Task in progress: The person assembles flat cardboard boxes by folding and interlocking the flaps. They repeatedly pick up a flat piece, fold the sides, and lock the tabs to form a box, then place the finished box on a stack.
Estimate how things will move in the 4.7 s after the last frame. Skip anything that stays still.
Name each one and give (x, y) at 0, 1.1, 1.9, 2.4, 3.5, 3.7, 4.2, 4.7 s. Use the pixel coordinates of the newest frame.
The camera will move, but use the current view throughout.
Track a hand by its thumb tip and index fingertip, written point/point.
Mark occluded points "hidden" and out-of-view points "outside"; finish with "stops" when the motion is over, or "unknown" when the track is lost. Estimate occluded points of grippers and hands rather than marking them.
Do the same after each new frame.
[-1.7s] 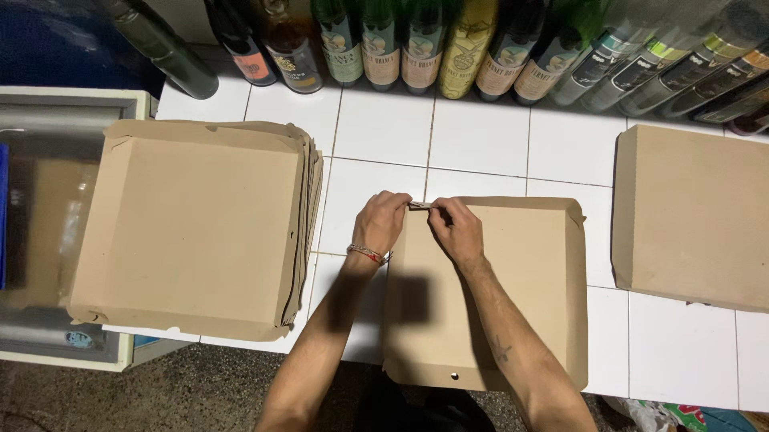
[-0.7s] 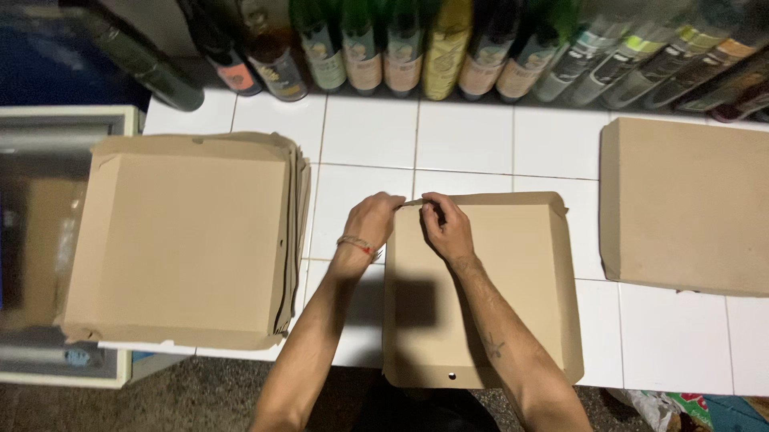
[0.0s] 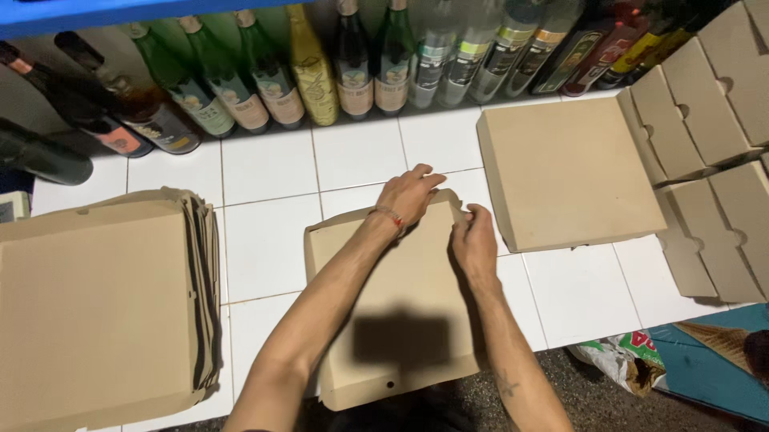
brown cardboard pizza box base: (399, 298) (397, 312) (374, 267) (389, 267) (411, 294) (412, 293) (416, 291) (395, 305)
left hand: (432, 194)/(441, 182) (445, 202)/(450, 207) (284, 290)/(285, 278) (358, 384)/(350, 384) (294, 259)/(300, 253) (296, 259)/(303, 253) (305, 258)/(314, 256) (320, 236)/(323, 230)
right hand: (460, 224)/(471, 206) (464, 222)/(465, 213) (463, 305)/(465, 286) (378, 380)/(373, 349) (324, 255)/(319, 247) (328, 260)/(319, 251) (327, 251)/(318, 235) (429, 234)/(429, 217)

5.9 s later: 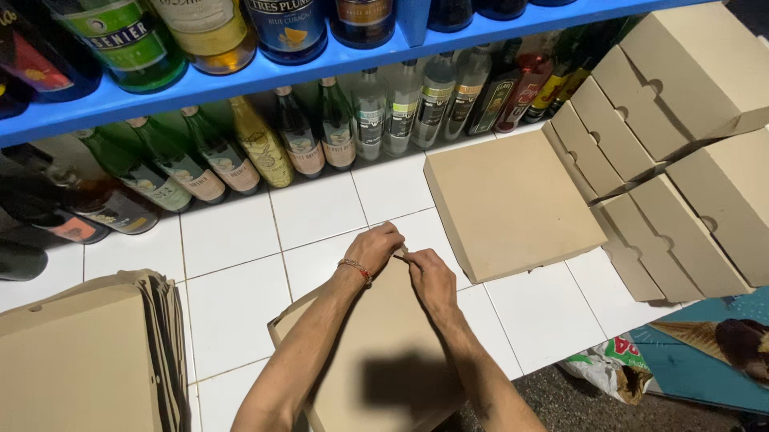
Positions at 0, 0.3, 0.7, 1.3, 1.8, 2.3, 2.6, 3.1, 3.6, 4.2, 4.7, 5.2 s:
brown cardboard pizza box lid: (72, 378) (72, 378) (72, 378) (72, 378) (110, 393) (75, 404) (198, 367) (371, 320) (373, 325) (376, 330) (382, 342) (378, 337)
left hand: (398, 245)/(400, 247) (394, 248)/(404, 255) (357, 280)/(365, 263) outside outside outside outside (259, 311)/(247, 321) (251, 313)/(253, 290) (245, 313)/(251, 299) (248, 309)/(253, 297) (250, 307)/(255, 297)
right hand: (414, 264)/(404, 257) (414, 264)/(415, 256) (436, 296)/(434, 268) (340, 333)/(340, 314) (122, 420)/(144, 374) (97, 413)/(122, 372) (249, 368)/(257, 343) (443, 322)/(443, 305) (412, 286)/(421, 271) (261, 280)/(248, 279) (262, 278)/(252, 278) (271, 276)/(254, 277)

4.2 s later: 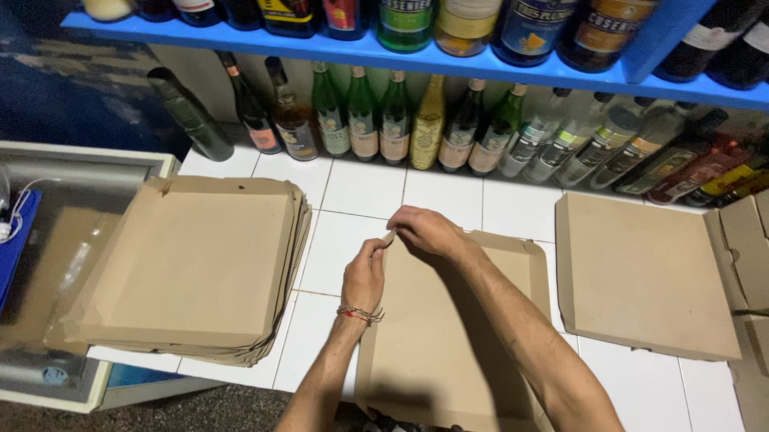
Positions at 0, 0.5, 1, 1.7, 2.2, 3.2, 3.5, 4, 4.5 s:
brown cardboard pizza box lid: (454, 330) (456, 342) (454, 336) (442, 331) (445, 333) (433, 331) (428, 327) (419, 313) (410, 261)
left hand: (378, 252)/(386, 244) (383, 250)/(389, 244) (384, 250)/(390, 244) (374, 248)/(376, 241) (398, 255)/(393, 237) (505, 256)/(513, 256) (489, 244)/(499, 246) (467, 214)/(468, 213) (441, 150)/(439, 150)
right hand: (399, 233)/(388, 228) (402, 231)/(395, 228) (409, 234)/(395, 228) (536, 262)/(542, 244) (541, 260)/(535, 250) (539, 269)/(527, 254) (547, 271)/(552, 258) (516, 409)/(520, 402) (495, 315)/(495, 326)

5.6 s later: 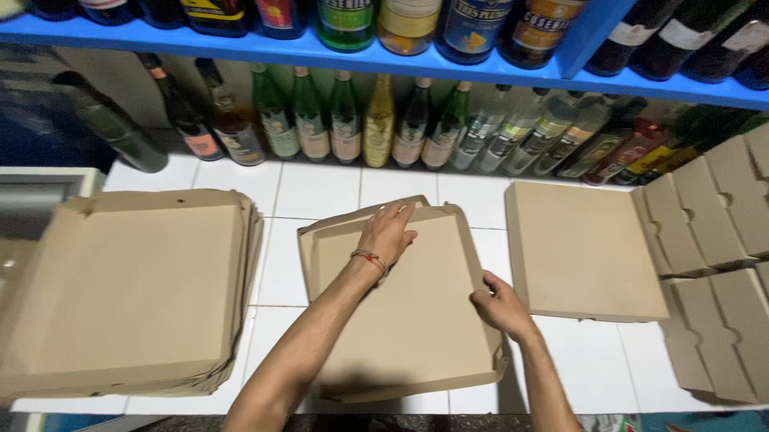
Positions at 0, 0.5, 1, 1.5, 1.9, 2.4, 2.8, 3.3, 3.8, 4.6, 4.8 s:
brown cardboard pizza box lid: (402, 302) (399, 317) (398, 313) (394, 314) (391, 312) (395, 295) (388, 306) (379, 310) (377, 303) (380, 317) (380, 316)
left hand: (414, 230)/(412, 204) (429, 232)/(432, 229) (431, 229)/(438, 229) (436, 229)/(438, 228) (424, 218)/(431, 221) (367, 188)/(373, 177) (318, 248)/(316, 232) (428, 230)/(431, 223) (426, 228)/(433, 226) (439, 234)/(438, 233) (442, 231)/(439, 230)
right hand: (472, 295)/(473, 280) (465, 262)/(473, 241) (479, 233)/(470, 225) (472, 237)/(458, 224) (450, 274)/(471, 251) (490, 274)/(489, 262) (461, 237)/(460, 229) (461, 235)/(455, 228) (463, 230)/(458, 227) (458, 235)/(458, 227) (448, 257)/(460, 237)

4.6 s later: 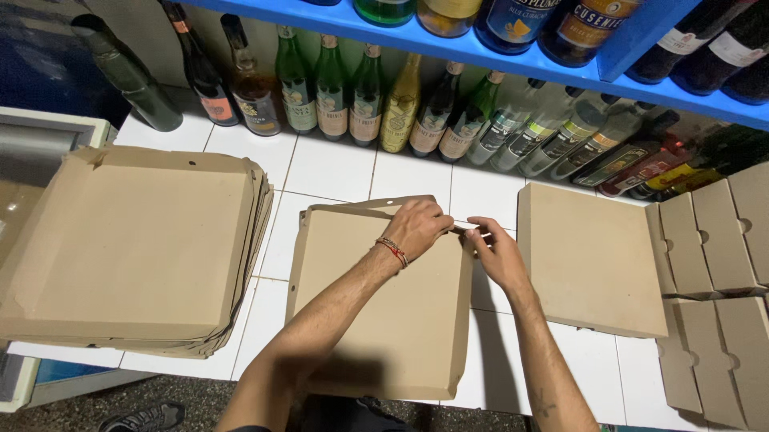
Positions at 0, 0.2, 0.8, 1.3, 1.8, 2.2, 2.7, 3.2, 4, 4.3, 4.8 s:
brown cardboard pizza box lid: (380, 302) (379, 302) (375, 303) (402, 260) (398, 271) (392, 270) (385, 279) (387, 269) stops
left hand: (448, 227)/(446, 226) (452, 224)/(448, 223) (306, 291)/(288, 282) (282, 291)/(273, 264) (269, 273)/(266, 256) (297, 294)/(302, 280) (310, 275)/(292, 277) (314, 248)/(310, 261) (318, 282)/(309, 291) (316, 303)/(299, 321) (314, 306)/(309, 305)
right hand: (468, 230)/(468, 222) (455, 251)/(469, 232) (442, 295)/(449, 281) (519, 273)/(522, 262) (519, 253)/(505, 244) (466, 256)/(473, 245) (439, 251)/(451, 251) (444, 244)/(451, 250) (466, 298)/(467, 306) (458, 309)/(456, 306) (466, 318)/(468, 309)

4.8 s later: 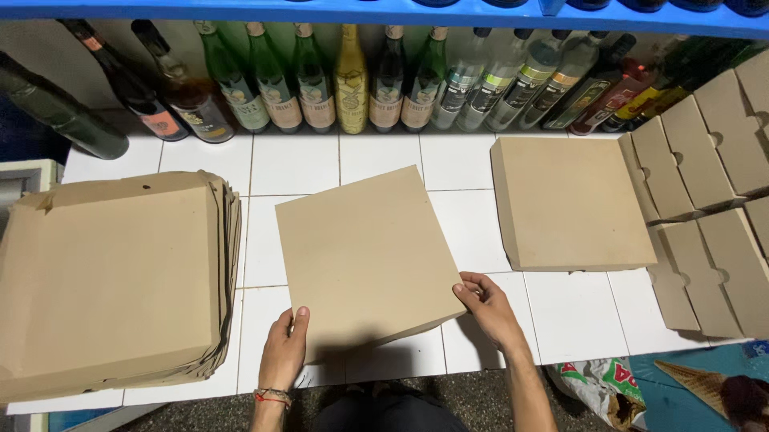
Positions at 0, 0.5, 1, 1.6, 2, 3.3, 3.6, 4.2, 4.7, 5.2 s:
brown cardboard pizza box lid: (367, 260) (366, 267) (367, 269) (371, 268) (376, 270) (380, 270) (381, 275) (378, 273) (381, 276) (430, 269)
left hand: (302, 310)/(299, 308) (302, 320)/(296, 316) (308, 343)/(309, 351) (293, 209)/(279, 219) (293, 202)/(292, 211) (292, 208)/(294, 221) (297, 212)/(293, 222) (315, 311)/(297, 302) (317, 372)/(313, 334) (357, 331)/(360, 315)
right hand: (457, 289)/(458, 279) (456, 303)/(456, 287) (454, 307)/(452, 312) (418, 191)/(425, 190) (417, 182)/(421, 183) (421, 179)/(420, 172) (421, 182)/(424, 174) (440, 246)/(456, 251) (462, 304)/(464, 308) (525, 328)/(514, 319)

